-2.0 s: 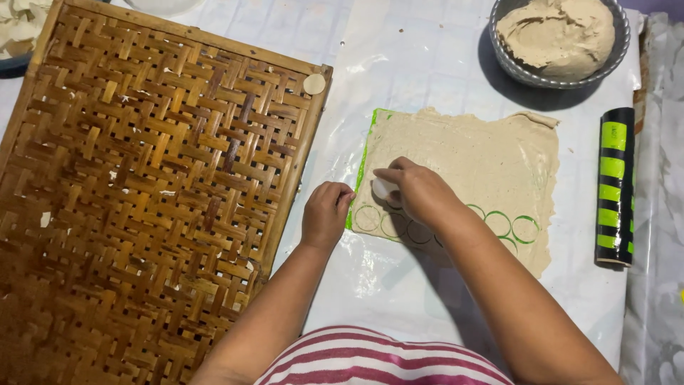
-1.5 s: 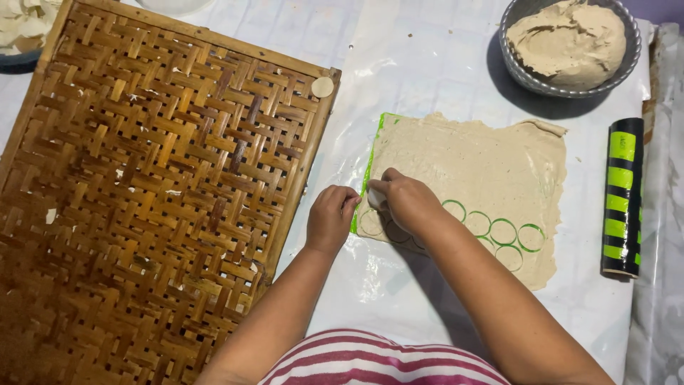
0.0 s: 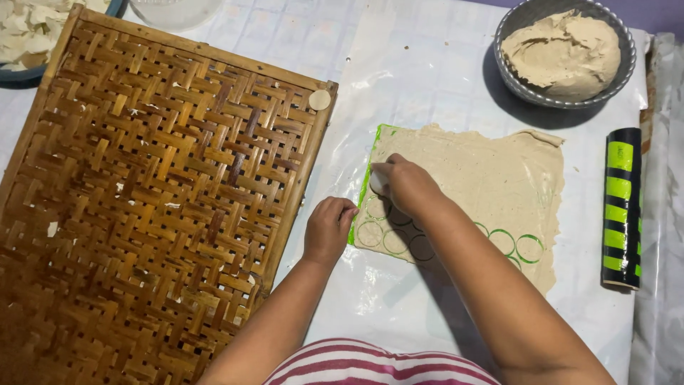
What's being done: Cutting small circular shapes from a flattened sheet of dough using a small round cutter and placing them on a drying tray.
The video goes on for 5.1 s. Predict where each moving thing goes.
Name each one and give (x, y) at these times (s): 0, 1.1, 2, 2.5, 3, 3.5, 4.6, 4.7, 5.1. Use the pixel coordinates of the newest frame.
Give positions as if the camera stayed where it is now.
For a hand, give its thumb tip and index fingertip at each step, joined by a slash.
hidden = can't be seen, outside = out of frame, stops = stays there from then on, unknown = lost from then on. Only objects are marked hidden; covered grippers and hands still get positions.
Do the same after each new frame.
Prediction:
small white round cutter: (378, 182) (403, 189) (434, 198) (433, 196) (468, 198) (464, 202) (497, 216) stops
right hand: (389, 187)/(375, 165) (411, 199)/(405, 177) (435, 208)/(431, 183) (438, 205)/(434, 182) (472, 209)/(471, 181) (465, 214)/(468, 189) (495, 228)/(500, 201) stops

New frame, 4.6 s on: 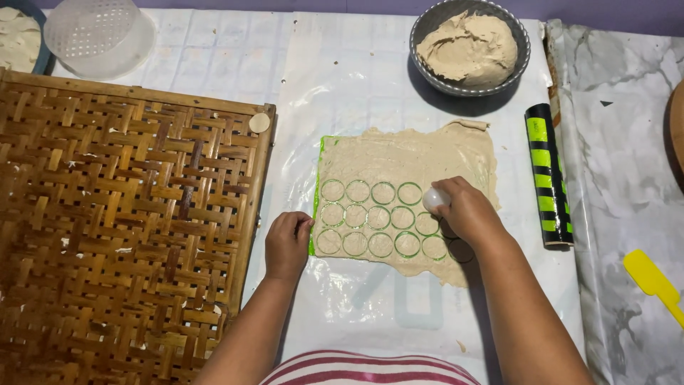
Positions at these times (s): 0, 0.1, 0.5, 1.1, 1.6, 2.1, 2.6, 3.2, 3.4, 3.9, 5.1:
small white round cutter: (434, 200) (433, 203) (434, 200) (465, 199) (463, 203) (505, 174) (484, 188) (483, 187) (486, 181) (460, 180) (438, 179)
right hand: (434, 211)/(435, 186) (435, 212)/(434, 187) (435, 211)/(435, 187) (466, 212)/(468, 183) (464, 213)/(466, 188) (507, 186)/(513, 159) (484, 200)/(487, 171) (480, 198)/(484, 171) (485, 191)/(489, 165) (461, 191)/(459, 165) (441, 191)/(435, 165)

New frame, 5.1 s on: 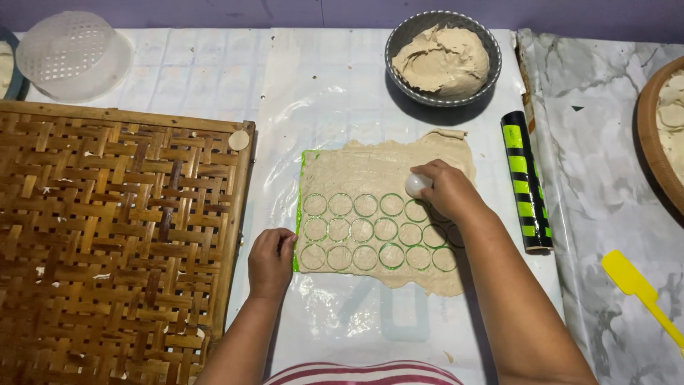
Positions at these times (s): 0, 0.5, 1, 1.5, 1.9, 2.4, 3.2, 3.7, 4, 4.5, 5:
small white round cutter: (417, 185) (414, 189) (410, 184) (390, 184) (387, 184) (386, 179) (365, 184) (365, 183) (345, 179) stops
right hand: (420, 197)/(413, 172) (415, 199)/(410, 175) (413, 195)/(406, 169) (390, 194)/(384, 171) (391, 192)/(384, 170) (389, 191)/(380, 168) (369, 189)/(359, 169) (370, 190)/(360, 169) (352, 187)/(339, 165) (348, 189)/(333, 170) (346, 186)/(334, 168)

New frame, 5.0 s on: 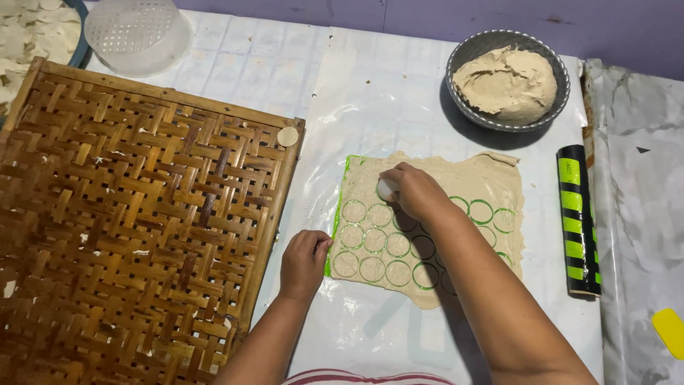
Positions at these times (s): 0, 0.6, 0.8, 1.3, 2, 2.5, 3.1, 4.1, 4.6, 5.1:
small white round cutter: (387, 189) (364, 190) (364, 193) (372, 176) (376, 170) (376, 168) (402, 172) (430, 176) (428, 174) (459, 181)
right hand: (393, 195)/(383, 175) (369, 199)/(357, 178) (370, 197)/(357, 179) (377, 188)/(365, 163) (379, 177)/(371, 157) (381, 174)/(373, 152) (404, 182)/(398, 158) (432, 185)/(427, 161) (429, 184)/(427, 161) (459, 191)/(459, 164)

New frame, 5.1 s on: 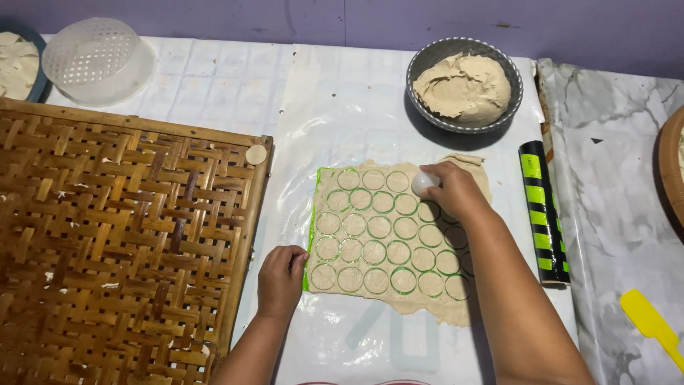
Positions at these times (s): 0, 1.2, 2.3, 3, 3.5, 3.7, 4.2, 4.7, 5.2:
small white round cutter: (424, 184) (449, 183) (475, 188) (473, 191) (517, 193) (517, 182) hidden hidden hidden
large folded dough scrap: hidden hidden hidden hidden hidden hidden (458, 163) (445, 157) (401, 108)
right hand: (425, 194)/(423, 168) (453, 194)/(450, 167) (473, 200)/(477, 173) (474, 201)/(478, 177) (518, 203)/(530, 179) (515, 194)/(532, 163) (468, 167)/(473, 148) (457, 151)/(456, 142) (416, 89)/(414, 80)

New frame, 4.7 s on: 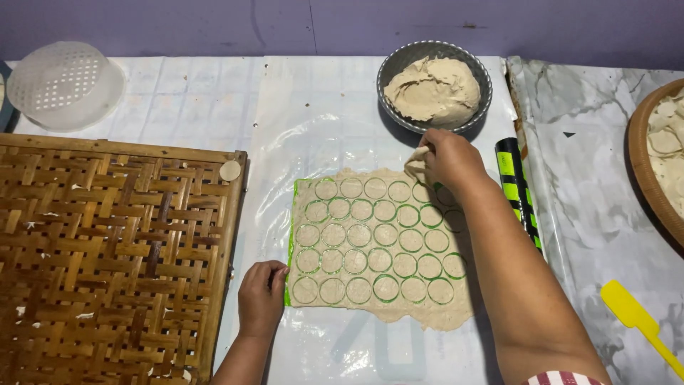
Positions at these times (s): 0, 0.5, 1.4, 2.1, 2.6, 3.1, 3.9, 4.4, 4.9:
large folded dough scrap: (418, 161) (372, 116) hidden (362, 142) stops
small dough scrap strip: hidden hidden (339, 165) (325, 159) (338, 160) stops
ragged bunch of dough trimmings: hidden hidden hidden hidden (301, 190) (287, 204) (269, 297) (282, 260) (273, 346)
left hand: (285, 269)/(282, 268) (286, 270)/(281, 269) (282, 269)/(279, 269) (281, 269)/(278, 270) (280, 270)/(277, 270) (268, 263)/(268, 261) (235, 271)/(247, 264) (241, 269)/(252, 263) (240, 270)/(251, 263)
right hand: (428, 155)/(426, 147) (382, 97)/(379, 89) (332, 148)/(338, 147) (325, 171)/(330, 170) (300, 189)/(307, 177) (277, 232)/(276, 228) (278, 303)/(276, 295) (289, 260)/(294, 249) (281, 352)/(283, 346)

